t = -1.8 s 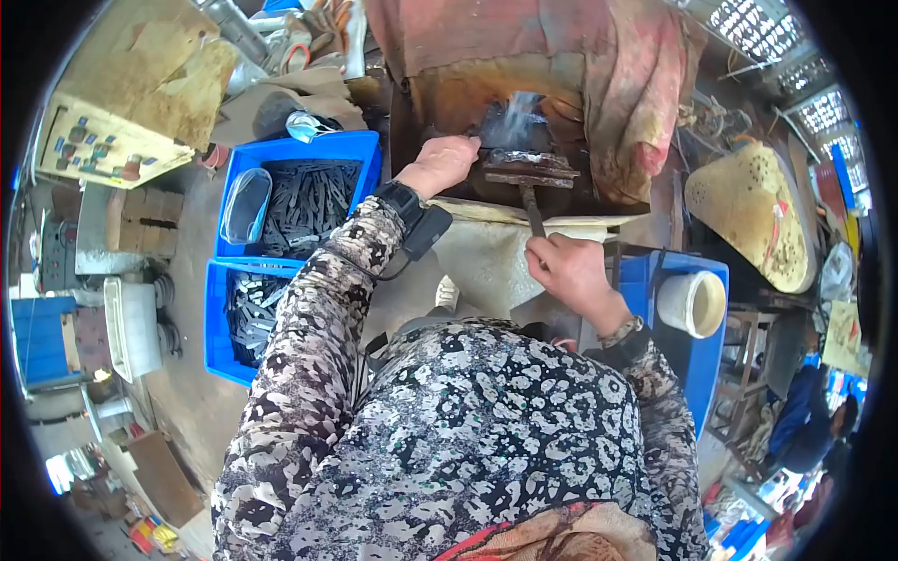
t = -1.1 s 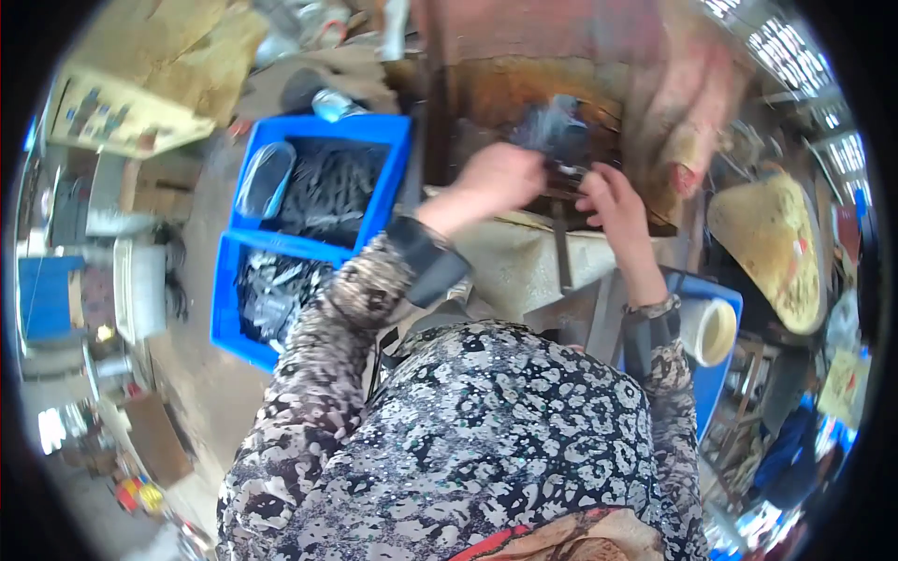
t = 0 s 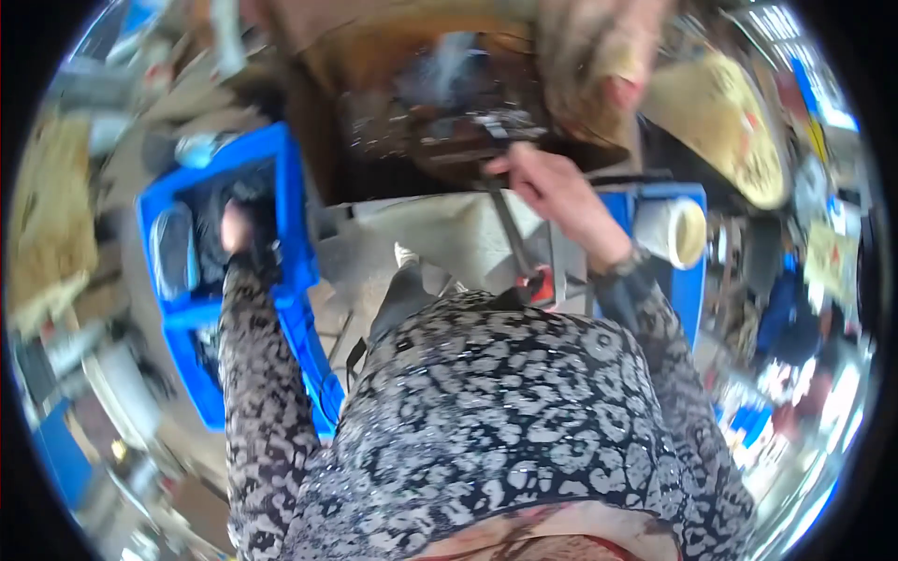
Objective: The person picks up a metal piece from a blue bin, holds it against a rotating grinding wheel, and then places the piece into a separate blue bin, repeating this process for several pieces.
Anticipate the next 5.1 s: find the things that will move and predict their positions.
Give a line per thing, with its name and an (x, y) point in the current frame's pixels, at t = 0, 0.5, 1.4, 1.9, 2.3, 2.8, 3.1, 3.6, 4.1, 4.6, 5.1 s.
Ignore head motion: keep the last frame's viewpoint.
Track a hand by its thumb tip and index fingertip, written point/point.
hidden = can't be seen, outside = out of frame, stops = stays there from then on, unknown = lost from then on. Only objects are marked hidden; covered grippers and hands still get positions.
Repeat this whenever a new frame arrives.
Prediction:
flat dark metal blade blank: (497, 133) (473, 188) (505, 190) (494, 236) (498, 266) (446, 252) (481, 201) outside outside (683, 227) (640, 242)
flat dark metal blade blank: hidden hidden (232, 207) (392, 109) (417, 131) (404, 129) hidden hidden hidden hidden hidden
hinged metal grinding jig with lever handle: (485, 168) (485, 168) (485, 168) (485, 168) (473, 173) (508, 185) (537, 170) (525, 106) (533, 103) (476, 114) (476, 114)
left hand: (252, 203)/(244, 204) (232, 256)/(235, 251) (226, 202)/(234, 193) (369, 121)/(384, 104) (380, 141)/(411, 127) (357, 131)/(386, 119) (328, 131)/(341, 94) (395, 209)/(407, 182) (416, 213)/(428, 187) (422, 187)/(431, 170) (349, 168)/(351, 156)
right hand: (521, 149)/(496, 178) (483, 211)/(476, 220) (505, 212)/(492, 218) (482, 269)/(474, 240) (489, 302)/(477, 255) (461, 279)/(461, 255) (473, 233)/(476, 198) outside (535, 19)/(544, 9) (684, 237)/(684, 237) (651, 248)/(648, 249)

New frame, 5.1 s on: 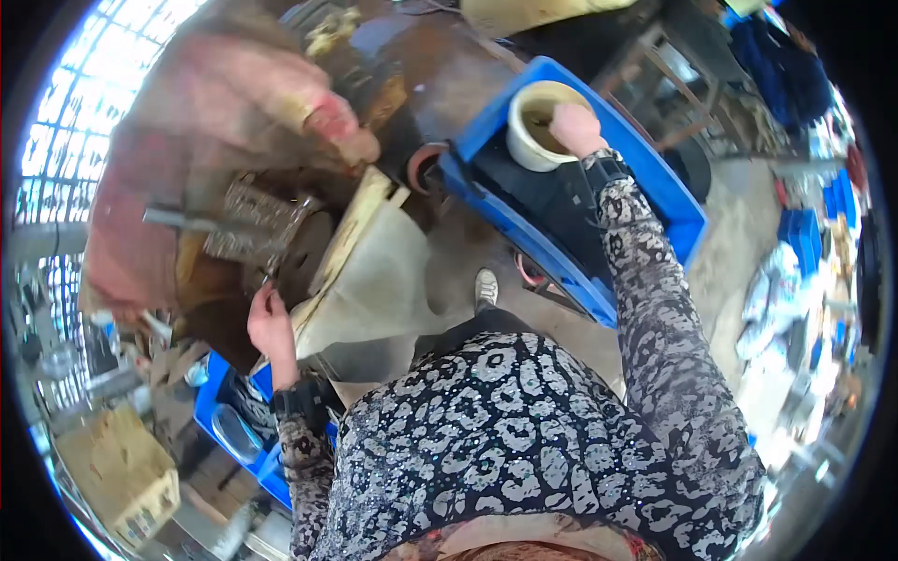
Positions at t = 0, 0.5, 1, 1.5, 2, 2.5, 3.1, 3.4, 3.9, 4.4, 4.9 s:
flat dark metal blade blank: (546, 125) (561, 145) hidden hidden hidden hidden hidden hidden hidden hidden hidden
left hand: (272, 295)/(267, 285) (258, 331)/(258, 324) (253, 311)/(255, 304) (241, 313)/(244, 306) (257, 307)/(259, 301) (261, 310)/(255, 297) (278, 363)/(271, 352) (265, 379)/(259, 372) (274, 384)/(272, 379) (282, 384)/(276, 367) (262, 378)/(264, 377)
right hand: (559, 121)/(560, 123) (568, 166)/(572, 167) (630, 215)/(628, 216) (616, 227)/(616, 226) (522, 187)/(537, 200) (232, 166)/(233, 134) (172, 158)/(188, 108) (172, 66)/(178, 19) (193, 66)/(187, 26) (212, 50)/(211, 9) (227, 34)/(230, 5)

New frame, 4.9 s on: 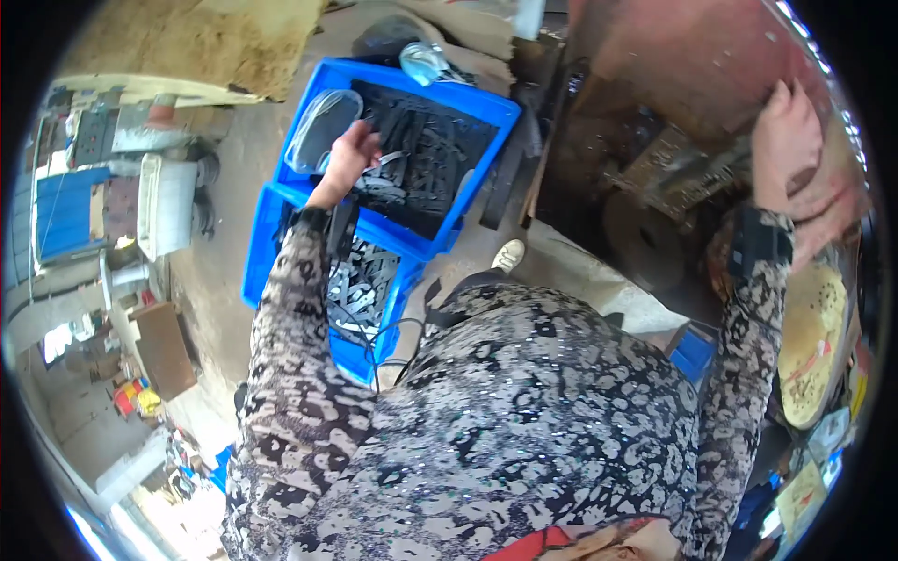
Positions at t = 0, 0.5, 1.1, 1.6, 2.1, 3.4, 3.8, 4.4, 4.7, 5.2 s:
flat dark metal blade blank: hidden hidden hidden hidden hidden hidden hidden hidden (669, 251) (611, 288)
flat dark metal blade blank: (370, 129) (552, 128) hidden hidden hidden hidden hidden hidden hidden hidden
hinged metal grinding jig with lever handle: (682, 164) (656, 162) hidden hidden hidden (613, 249) (611, 269) (629, 287) (617, 292) (613, 279)
left hand: (376, 136)/(376, 138) (531, 162)/(540, 113) (548, 184)/(568, 179) (518, 183)/(536, 179) (530, 200)/(550, 200) (529, 167)/(546, 157) (551, 200)/(542, 188) (540, 184)/(537, 173) (630, 278)/(624, 262) (558, 172)/(573, 140)
right hand: (781, 80)/(794, 77) (733, 62)/(748, 61) (707, 78)/(712, 82) (667, 63)/(677, 70) (650, 90)/(676, 93) (577, 314)/(591, 309) (553, 336)/(560, 330) (564, 328)/(574, 315) (643, 253)/(633, 259) (557, 311)/(565, 303)

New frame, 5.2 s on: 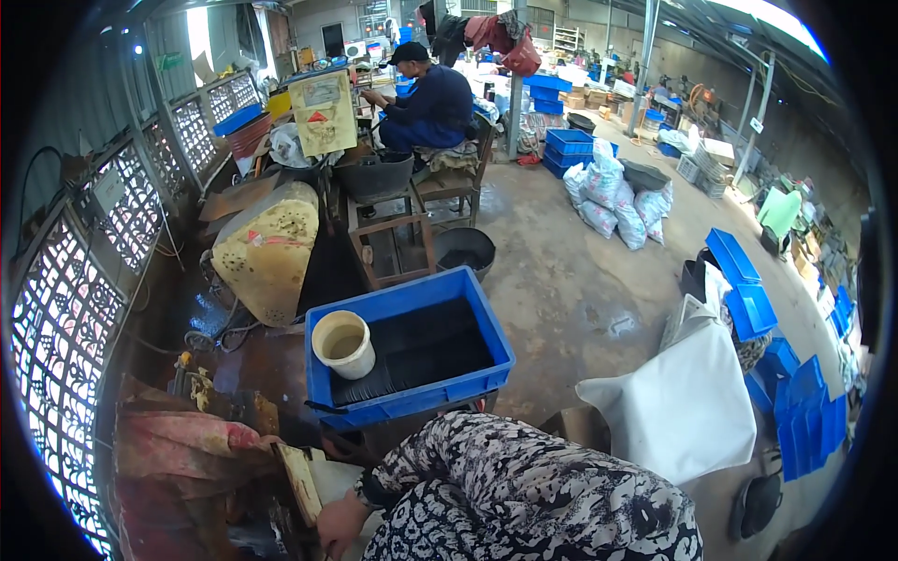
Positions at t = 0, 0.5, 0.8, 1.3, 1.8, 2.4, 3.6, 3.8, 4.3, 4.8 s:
flat dark metal blade blank: (294, 534) (347, 552) (350, 549) (352, 555) outside (355, 540) outside (256, 559) hidden hidden
flat dark metal blade blank: hidden hidden outside outside outside (274, 550) hidden hidden hidden hidden
left hand: outside outside outside outside outside outside/(273, 555) outside outside outside outside
right hand: (337, 554)/(332, 544) (359, 556)/(349, 552) (361, 556)/(354, 551) (363, 556)/(353, 552) (364, 554)/(356, 551) (363, 541)/(347, 546) (335, 550)/(326, 550) outside/(261, 560) (195, 550)/(188, 543) (190, 548)/(183, 542)

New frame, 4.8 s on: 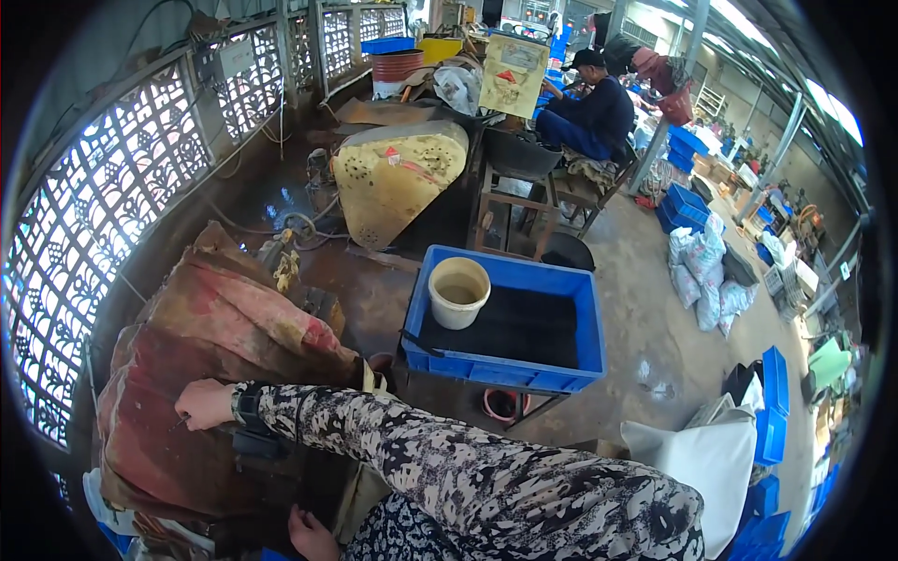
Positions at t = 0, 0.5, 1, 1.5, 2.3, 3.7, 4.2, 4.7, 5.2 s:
flat dark metal blade blank: hidden hidden hidden hidden hidden hidden hidden (168, 365) (176, 400)
right hand: (194, 433)/(187, 422) (324, 422)/(323, 417) (332, 431)/(331, 427) (336, 429)/(335, 426) (331, 430)/(330, 428) (330, 430)/(328, 427) (281, 408)/(288, 410) (173, 379)/(177, 361) (184, 405)/(189, 388)

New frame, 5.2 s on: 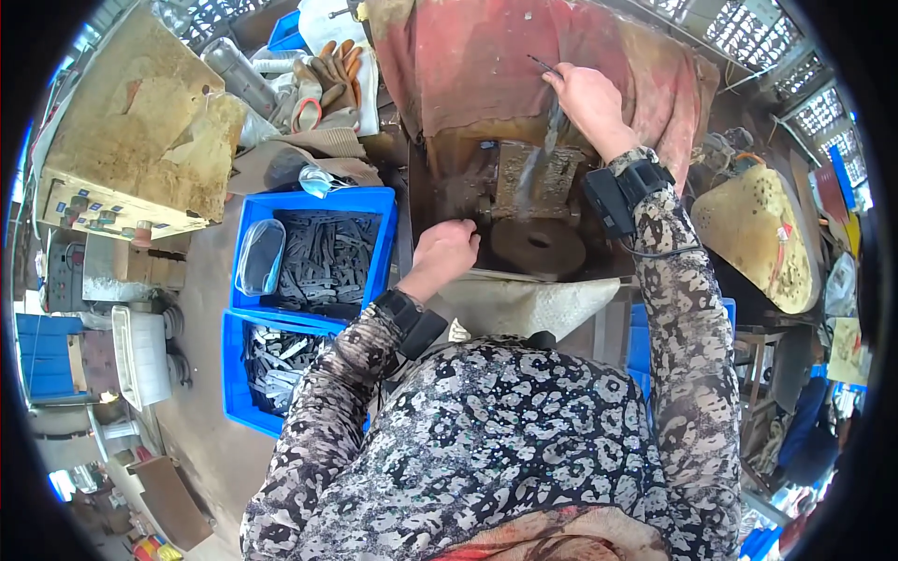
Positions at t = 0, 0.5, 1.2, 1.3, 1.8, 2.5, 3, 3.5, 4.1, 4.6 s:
flat dark metal blade blank: (544, 66) (544, 66) (532, 64) (532, 64) (532, 61) (532, 58) (571, 232) (541, 336) (553, 244) (564, 220)
flat dark metal blade blank: hidden hidden hidden hidden hidden hidden hidden (511, 209) (583, 215) (567, 213)
hinged metal grinding jig with lever handle: (536, 170) (538, 171) (532, 175) (532, 175) (533, 172) (534, 167) (536, 206) (534, 238) (533, 245) (533, 245)
left hand: (476, 239)/(470, 234) (475, 241)/(470, 236) (468, 240)/(462, 234) (468, 240)/(461, 234) (468, 237)/(460, 232) (471, 232)/(462, 229) (471, 198)/(470, 169) (479, 212)/(474, 212) (528, 242)/(520, 240) (342, 259)/(342, 256)

